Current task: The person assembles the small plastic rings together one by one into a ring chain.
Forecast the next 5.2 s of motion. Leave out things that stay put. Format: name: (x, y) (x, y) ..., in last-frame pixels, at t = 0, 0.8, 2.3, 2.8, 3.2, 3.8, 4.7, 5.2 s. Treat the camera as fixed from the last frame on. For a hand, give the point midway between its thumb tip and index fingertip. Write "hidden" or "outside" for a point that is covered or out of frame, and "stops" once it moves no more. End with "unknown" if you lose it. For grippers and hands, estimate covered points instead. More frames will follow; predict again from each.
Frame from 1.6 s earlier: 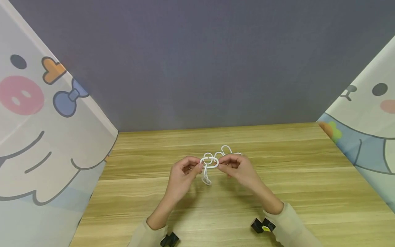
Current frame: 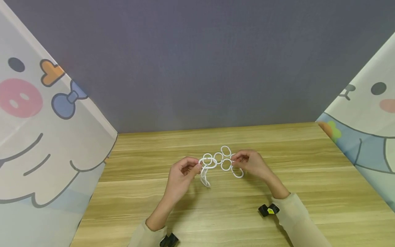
white plastic ring chain: (206, 171) (207, 172) (206, 172) (206, 173) (208, 173) (210, 176) stops
white plastic ring: (238, 171) (238, 171) (237, 171) (234, 165) (232, 160) (227, 161) (222, 168) (222, 168)
left hand: (200, 168) (201, 169) (202, 169) (202, 169) (203, 170) (206, 173) stops
right hand: (233, 165) (236, 168) (239, 168) (237, 161) (235, 157) (232, 157) (225, 164) (225, 164)

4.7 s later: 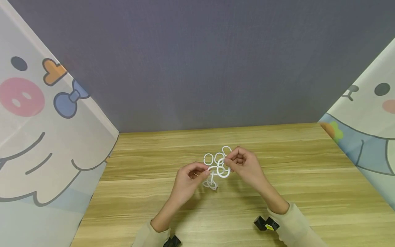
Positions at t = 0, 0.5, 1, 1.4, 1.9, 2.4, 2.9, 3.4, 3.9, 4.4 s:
white plastic ring: (223, 168) (223, 168) (225, 163) (224, 160) (223, 158) (221, 157) (217, 159) (212, 164) stops
right hand: (226, 164) (226, 164) (227, 158) (230, 156) (231, 157) (230, 159) (225, 164) (220, 170) (219, 172) (226, 165)

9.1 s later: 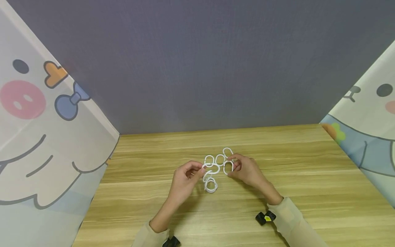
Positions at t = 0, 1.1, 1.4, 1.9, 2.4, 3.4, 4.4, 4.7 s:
white plastic ring: (228, 167) (227, 162) (225, 160) (223, 160) (219, 165) (222, 162) stops
right hand: (228, 171) (228, 163) (227, 160) (226, 161) (221, 167) (223, 161) (229, 161) (230, 161)

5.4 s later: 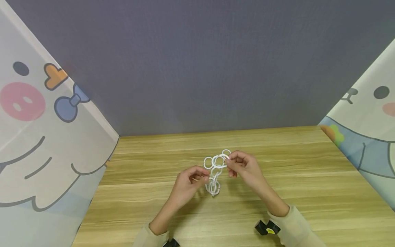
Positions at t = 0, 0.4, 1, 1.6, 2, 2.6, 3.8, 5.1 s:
white plastic ring: (217, 172) (213, 171) (211, 177) (210, 177) (210, 178) (209, 178) hidden hidden
white plastic ring: (220, 161) (217, 162) (212, 169) stops
right hand: (227, 166) (223, 170) (218, 175) (222, 168) (228, 162) (236, 156) (238, 161) (240, 168)

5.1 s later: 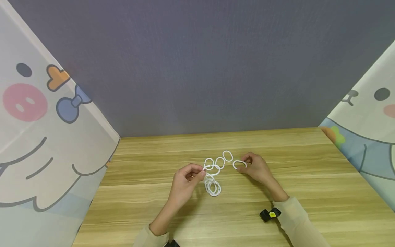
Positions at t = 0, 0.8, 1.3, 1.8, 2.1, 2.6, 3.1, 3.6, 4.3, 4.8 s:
white plastic ring: (239, 165) (239, 165) (239, 165) (237, 160) (234, 158) (230, 158) (225, 160) (221, 163) (219, 167) (222, 167)
right hand: (241, 169) (239, 168) (242, 164) (243, 160) (241, 158) (236, 156) (229, 159) (225, 161) (222, 166) (224, 166)

